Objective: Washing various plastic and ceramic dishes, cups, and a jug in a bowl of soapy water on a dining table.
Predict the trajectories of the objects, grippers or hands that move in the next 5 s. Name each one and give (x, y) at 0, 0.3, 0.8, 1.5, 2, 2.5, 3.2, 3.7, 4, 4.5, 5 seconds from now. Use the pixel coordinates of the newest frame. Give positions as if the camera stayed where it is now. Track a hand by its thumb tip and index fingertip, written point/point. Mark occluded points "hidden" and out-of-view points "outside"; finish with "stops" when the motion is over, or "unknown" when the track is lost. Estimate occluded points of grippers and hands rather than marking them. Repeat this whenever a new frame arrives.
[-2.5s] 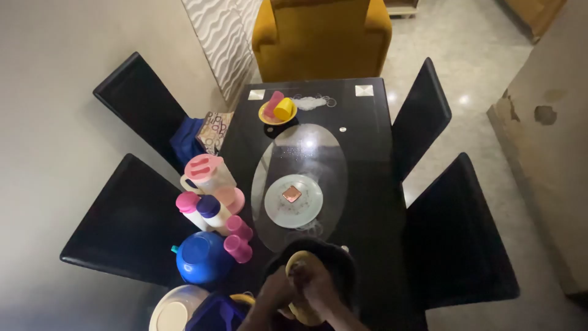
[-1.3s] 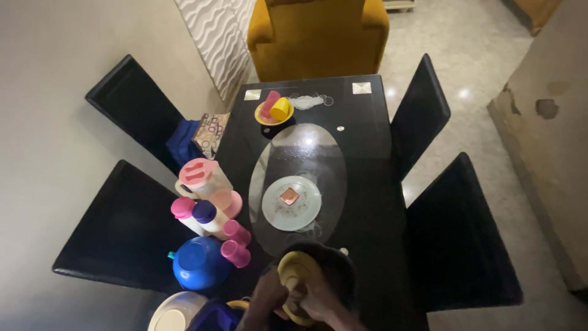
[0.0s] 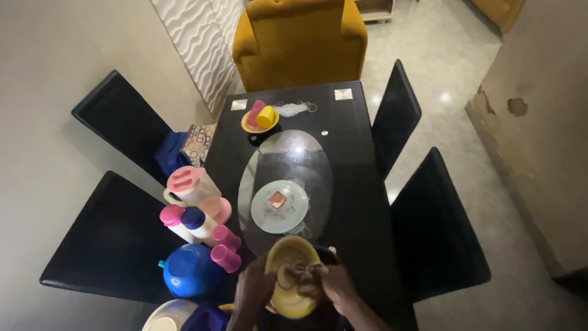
cream ceramic bowl with yellow rim: (293, 277) (290, 285) (293, 289) (291, 289) (299, 286) (282, 269) (289, 277) (292, 281) (288, 277) (278, 267) (277, 280)
dishwashing cloth: (300, 277) (302, 278) (301, 253) (310, 277) (307, 269) (297, 282) (283, 299) (277, 280) (294, 293) stops
left hand: (272, 273)/(274, 255) (276, 269)/(265, 266) (282, 263)/(286, 255) (288, 267)/(290, 256) (286, 263)/(291, 256) (262, 260)/(261, 254) (264, 260)/(271, 267) (265, 255)/(275, 263) (268, 253)/(276, 251) (250, 251)/(260, 247) (256, 249)/(274, 265)
right hand: (315, 270)/(311, 277) (309, 269)/(310, 258) (304, 258)/(302, 240) (311, 274)/(312, 261) (316, 256)/(305, 255) (306, 279)/(320, 266) (276, 299)/(272, 298) (271, 276)/(263, 271) (288, 290)/(290, 284) (296, 294)/(285, 283) (307, 300)/(301, 293)

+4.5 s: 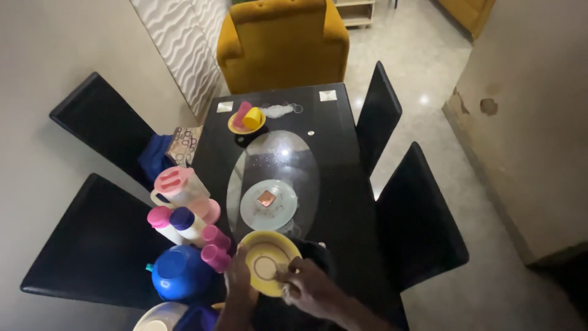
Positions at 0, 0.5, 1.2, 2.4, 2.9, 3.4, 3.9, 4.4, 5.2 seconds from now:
cream ceramic bowl with yellow rim: (269, 264) (268, 276) (276, 284) (283, 284) (281, 285) (269, 279) (278, 286) (271, 286) (267, 293)
dishwashing cloth: (290, 288) (287, 288) (317, 275) (293, 245) (301, 250) (263, 264) (294, 252) (262, 252) (266, 260)
left hand: (242, 249)/(251, 245) (247, 246)/(265, 262) (243, 259)/(249, 254) (254, 247)/(268, 268) (269, 277)/(269, 246) (234, 270)/(255, 268) (241, 276)/(259, 270) (225, 258)/(249, 257) (232, 267)/(254, 271)
right hand: (288, 288)/(277, 277) (298, 293)/(293, 287) (308, 267)/(310, 261) (263, 265)/(256, 256) (287, 262)/(278, 262) (288, 246)/(276, 242) (292, 246)/(290, 253) (242, 267)/(241, 250) (259, 275)/(256, 253)

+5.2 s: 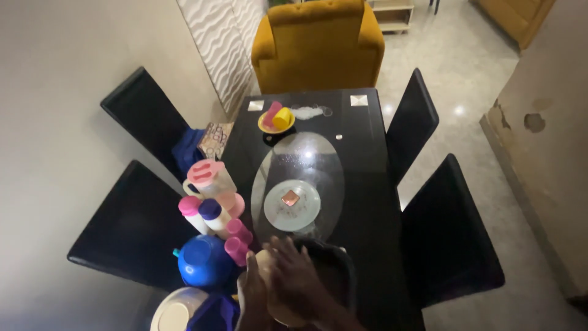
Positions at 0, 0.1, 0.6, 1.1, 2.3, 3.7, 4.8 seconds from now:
cream ceramic bowl with yellow rim: (283, 287) (284, 288) (281, 290) (290, 276) (291, 274) (288, 265) (263, 263)
dishwashing cloth: (285, 253) (284, 243) (302, 253) (319, 261) (318, 264) (318, 292) (318, 292)
left hand: (251, 258)/(272, 264) (250, 253)/(271, 264) (255, 242)/(273, 247) (255, 242)/(273, 253) (258, 245)/(271, 244) (259, 240)/(275, 239) (249, 267)/(238, 250)
right hand: (277, 268)/(275, 246) (269, 265)/(262, 249) (265, 252)/(261, 231) (267, 287)/(267, 266) (293, 268)/(293, 262) (327, 233)/(310, 247) (264, 249)/(269, 244)

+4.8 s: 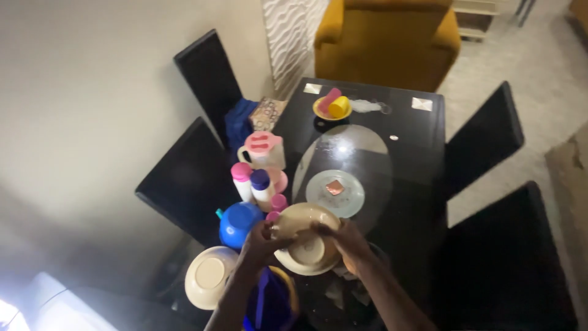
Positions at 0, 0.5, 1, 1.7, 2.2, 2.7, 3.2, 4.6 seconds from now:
cream ceramic bowl with yellow rim: (307, 239) (215, 225) (190, 247) (218, 265) (220, 266) (210, 273) stops
left hand: (292, 240)/(282, 222) (178, 229)/(175, 231) (157, 250)/(137, 248) (185, 261)/(178, 269) (186, 261)/(179, 272) (204, 241)/(186, 232) (298, 257)/(278, 226) outside
right hand: (313, 226)/(314, 223) (206, 213)/(223, 189) (187, 239)/(196, 217) (211, 254)/(219, 232) (220, 255)/(228, 234) (224, 239)/(230, 227) (306, 228)/(309, 208) outside

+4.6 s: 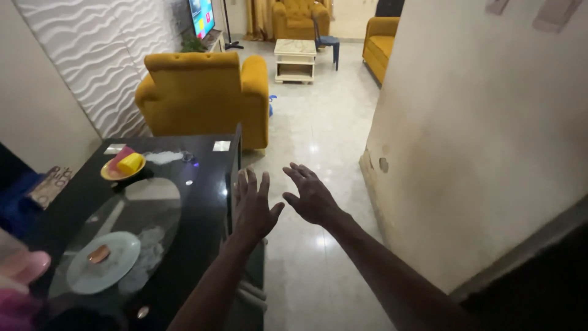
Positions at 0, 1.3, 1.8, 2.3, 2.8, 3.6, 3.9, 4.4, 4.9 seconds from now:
yellow plastic bowl with pink and yellow cups: (123, 165) (123, 165) (123, 165) (123, 165) (123, 165) (127, 157) (127, 158) (162, 175) (154, 162)
left hand: (282, 205)/(265, 173) (211, 90)/(190, 75) (179, 83)/(157, 71) (144, 94)/(121, 87) (124, 129)/(110, 136) (122, 141)/(116, 154) (123, 142)/(120, 156) (157, 174)/(168, 177) (140, 146)/(146, 153)
right hand: (285, 196)/(286, 170) (225, 80)/(222, 79) (193, 70)/(178, 62) (154, 85)/(138, 82) (127, 107)/(118, 106) (118, 109)/(126, 120) (119, 109)/(123, 121) (136, 118)/(147, 129) (134, 113)/(145, 123)

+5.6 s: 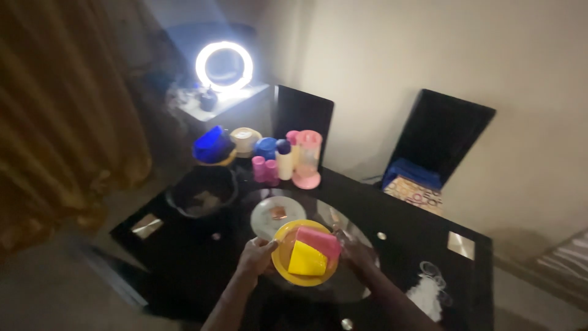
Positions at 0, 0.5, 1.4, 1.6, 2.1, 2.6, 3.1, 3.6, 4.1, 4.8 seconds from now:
yellow plastic bowl with pink and yellow cups: (306, 253) (205, 228) (119, 158) (116, 151) (118, 131) (149, 122) (182, 113) (209, 112) (239, 148) (247, 175)
left hand: (277, 240)/(274, 246) (169, 217)/(172, 224) (77, 146)/(83, 154) (78, 140)/(82, 148) (93, 116)/(99, 124) (124, 100)/(128, 107) (170, 93)/(171, 101) (215, 100)/(217, 108) (255, 141)/(258, 150) (263, 169)/(261, 172)
right hand: (339, 234)/(331, 237) (236, 195)/(234, 208) (155, 148)/(149, 128) (143, 128)/(150, 140) (139, 120)/(146, 122) (184, 121)/(180, 127) (205, 114)/(209, 123) (209, 108)/(214, 118) (226, 140)/(226, 148) (235, 176)/(235, 180)

